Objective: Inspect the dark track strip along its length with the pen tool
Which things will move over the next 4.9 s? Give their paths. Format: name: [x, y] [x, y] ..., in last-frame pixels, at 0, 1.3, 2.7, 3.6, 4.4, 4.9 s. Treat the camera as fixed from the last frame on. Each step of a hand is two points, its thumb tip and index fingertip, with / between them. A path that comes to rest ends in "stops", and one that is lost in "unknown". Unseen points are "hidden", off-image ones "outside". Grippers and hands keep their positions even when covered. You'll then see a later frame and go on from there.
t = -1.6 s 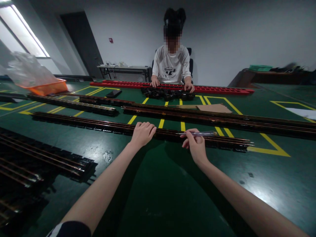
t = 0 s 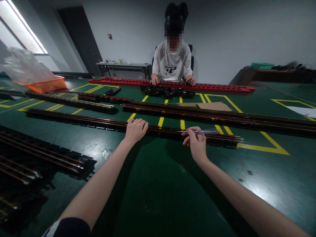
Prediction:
long dark track strip: [138, 129] [136, 129] [135, 129] [126, 127] stops
left hand: [147, 123]/[146, 127] [152, 123]/[151, 126] [155, 125]/[155, 126] [146, 122]/[148, 126] [145, 123]/[147, 126] [150, 124]/[149, 127]

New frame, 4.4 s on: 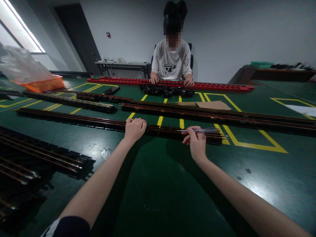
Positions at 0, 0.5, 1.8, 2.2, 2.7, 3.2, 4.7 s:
long dark track strip: [124, 126] [123, 126] [119, 126] [119, 126] [118, 126] [117, 126] [112, 125]
left hand: [144, 122]/[146, 126] [149, 123]/[148, 126] [149, 121]/[147, 126] [149, 122]/[147, 126] [155, 126]/[155, 126] [151, 122]/[151, 126] [151, 124]/[151, 126]

